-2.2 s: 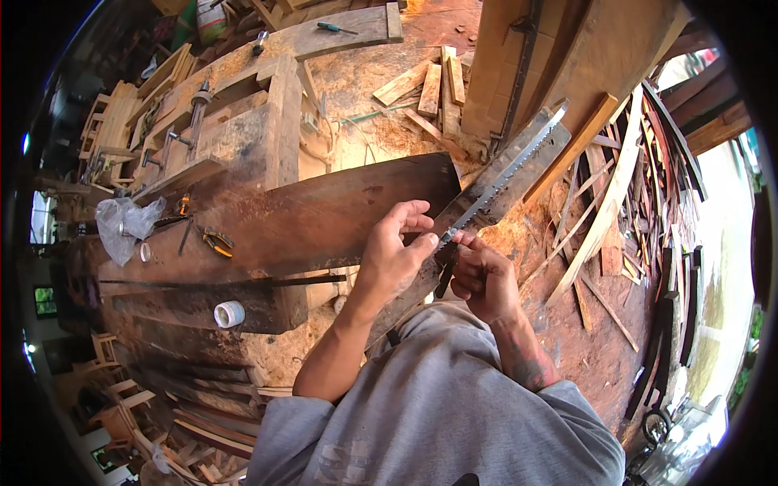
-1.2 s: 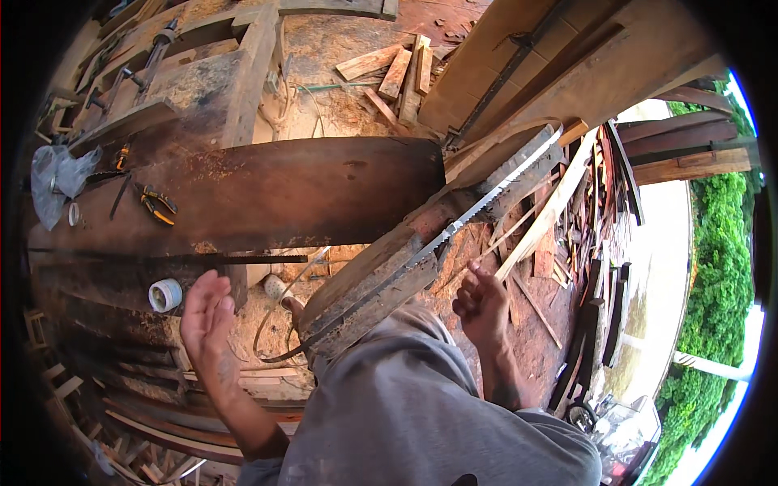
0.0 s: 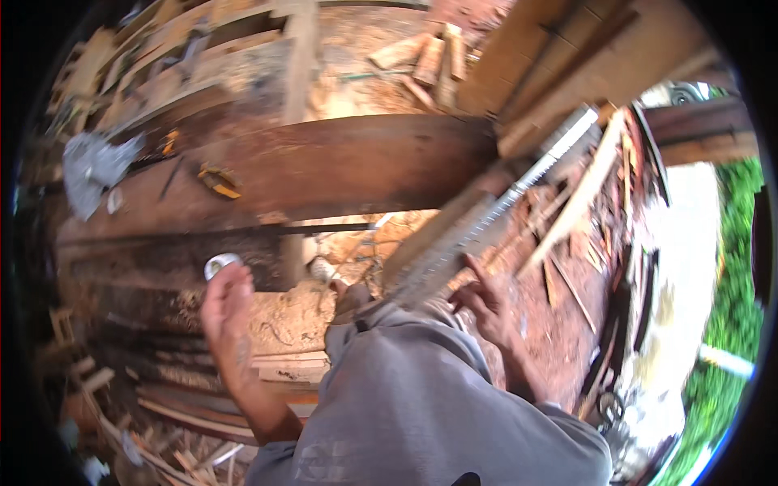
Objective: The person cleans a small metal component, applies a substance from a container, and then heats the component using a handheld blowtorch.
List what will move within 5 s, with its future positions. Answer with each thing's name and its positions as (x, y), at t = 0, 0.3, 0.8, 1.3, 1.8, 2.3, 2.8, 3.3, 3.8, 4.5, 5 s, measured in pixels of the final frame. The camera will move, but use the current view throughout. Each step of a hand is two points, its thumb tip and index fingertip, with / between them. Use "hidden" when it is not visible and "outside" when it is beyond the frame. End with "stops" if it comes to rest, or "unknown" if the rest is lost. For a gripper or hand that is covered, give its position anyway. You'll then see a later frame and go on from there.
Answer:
left hand: (246, 283)/(236, 261) (272, 281)/(261, 260) (334, 285)/(317, 263) (341, 287)/(325, 266) (478, 214)/(464, 186) (492, 202)/(477, 174) (496, 203)/(481, 171) (499, 202)/(483, 172) (482, 198)/(470, 160) (405, 230)/(379, 195) (362, 241)/(336, 216)
right hand: (463, 290)/(465, 256) (504, 269)/(510, 233) (527, 229)/(519, 192) (539, 216)/(531, 191) (532, 228)/(522, 215) (516, 203)/(504, 198) (510, 209)/(507, 200) (503, 217)/(500, 205) (521, 236)/(523, 196) (540, 216)/(526, 189) (532, 228)/(518, 206)

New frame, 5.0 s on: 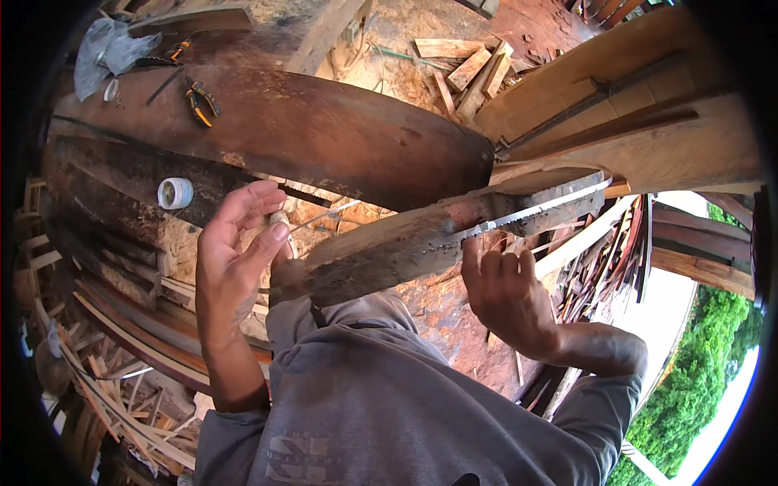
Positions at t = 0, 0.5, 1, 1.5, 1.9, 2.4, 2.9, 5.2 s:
blue blowtorch head: hidden hidden hidden hidden hidden hidden (107, 64) (142, 58)
left hand: (284, 221)/(272, 184) (186, 227)/(184, 197) (139, 205)/(140, 200) (204, 340)/(205, 341) (167, 275)/(170, 275) (161, 238)/(165, 242) (116, 218)/(122, 228) (135, 63)/(131, 52)
right hand: (485, 270)/(479, 241) (509, 243)/(512, 198) (297, 118)/(298, 96) (344, 126)/(347, 93) (287, 112)/(304, 119) (205, 115)/(241, 122) (98, 191)/(107, 195) (114, 64)/(124, 46)

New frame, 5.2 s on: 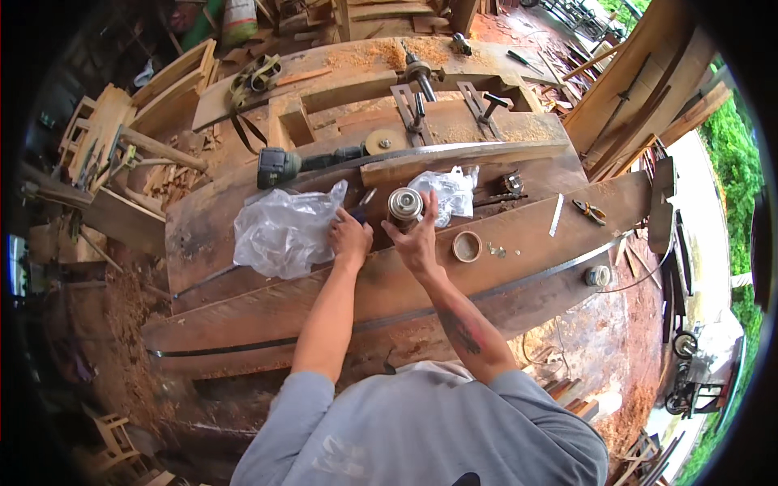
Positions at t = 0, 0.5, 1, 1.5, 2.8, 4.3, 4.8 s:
blue blowtorch head: (357, 214) (331, 248) (437, 298) (561, 360) (642, 314) (673, 306) (673, 291)
butane gas canister: (405, 207) (431, 201) (480, 368) (556, 404) (647, 341) (675, 328) (675, 315)
left hand: (365, 220)/(337, 208) (341, 238)/(332, 233) (463, 348)/(457, 291) (582, 393)/(583, 358) (655, 320)/(650, 322) (683, 317)/(680, 296) (687, 296)/(681, 278)
right hand: (385, 221)/(434, 188) (406, 219)/(470, 171) (464, 382)/(527, 330) (540, 419)/(587, 364) (639, 349)/(662, 328) (675, 337)/(675, 318) (675, 325)/(676, 301)

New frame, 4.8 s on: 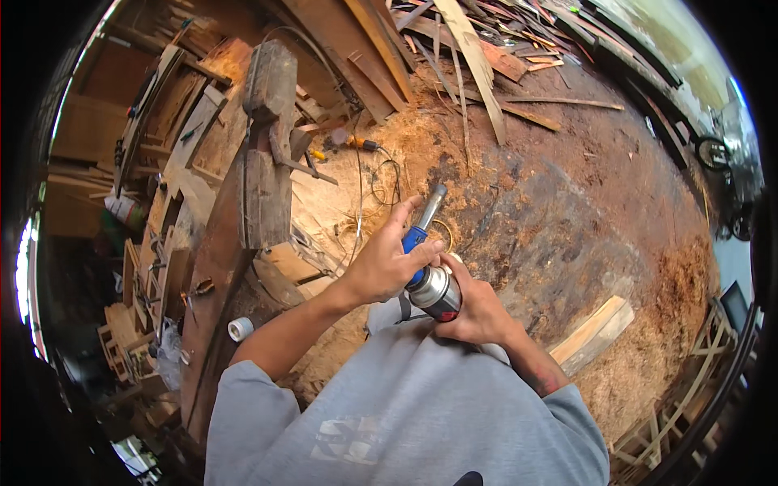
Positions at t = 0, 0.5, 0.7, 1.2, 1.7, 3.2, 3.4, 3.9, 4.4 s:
blue blowtorch head: (417, 237) (421, 236) (437, 230) (369, 217) (359, 169) (387, 131) stops
butane gas canister: (438, 295) (425, 301) (420, 284) (368, 247) hidden hidden hidden hidden hidden
left hand: (436, 241)/(413, 196) (431, 235)/(397, 197) (388, 250)/(380, 224) (373, 254)/(356, 247) (361, 195)/(349, 200) (378, 156)/(368, 155) stops
right hand: (440, 322)/(444, 251) (402, 279)/(407, 238) (406, 255)/(419, 219) (358, 243)/(368, 211) (344, 201)/(359, 174) (372, 159)/(390, 137) (369, 156)/(387, 136) stops

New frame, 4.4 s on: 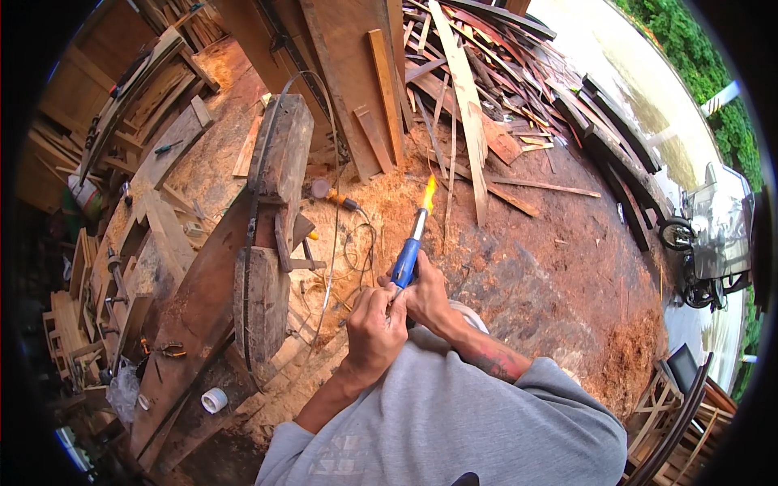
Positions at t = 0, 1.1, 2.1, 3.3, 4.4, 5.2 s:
blue blowtorch head: (407, 259) (350, 285) (361, 266) (325, 276) (306, 318) (321, 316)
butane gas canister: hidden (356, 316) (374, 312) hidden hidden hidden
yellow and black pliers: (170, 351) (170, 351) (170, 351) (170, 351) (74, 313) (517, 254)
left hand: (402, 293)/(392, 291) (407, 332)/(366, 330) (353, 331)/(341, 335) (365, 289)/(311, 276) (338, 339)/(284, 318) (332, 308)/(313, 300)
right hand: (381, 278)/(402, 264) (353, 325)/(320, 277) (358, 307)/(337, 270) (354, 231)/(292, 204) (88, 307)/(88, 302) (517, 272)/(519, 273)

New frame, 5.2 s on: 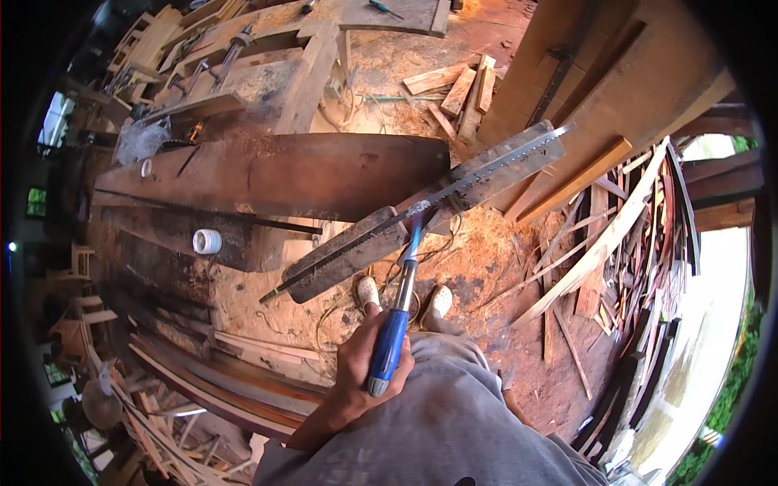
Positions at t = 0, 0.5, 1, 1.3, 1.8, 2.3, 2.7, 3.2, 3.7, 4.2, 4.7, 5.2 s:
blue blowtorch head: (391, 337) (401, 341) (396, 340) (402, 342) (400, 343) (409, 346) (409, 349) (413, 352) (414, 355) (417, 355) (414, 348) (411, 338)
yellow and black pliers: (509, 378) (527, 333) (517, 342) (516, 339) (513, 335) (519, 328) (514, 330) (517, 325) (517, 326) (517, 325) (512, 323) (515, 329)
left hand: (406, 340)/(399, 318) (414, 343)/(404, 318) (410, 345)/(399, 319) (416, 346)/(404, 320) (412, 346)/(400, 318) (422, 348)/(411, 319) (422, 351)/(409, 327) (421, 353)/(406, 316) (424, 356)/(408, 317) (427, 358)/(414, 328) (428, 353)/(417, 328) (426, 343)/(414, 321)
right hand: (496, 390)/(496, 390) (517, 345)/(517, 347) (508, 362)/(510, 363) (508, 357)/(510, 355) (510, 352)/(511, 352) (514, 341)/(514, 343) (512, 340)/(512, 343) (515, 337)/(514, 341) (515, 338)/(515, 342) stops

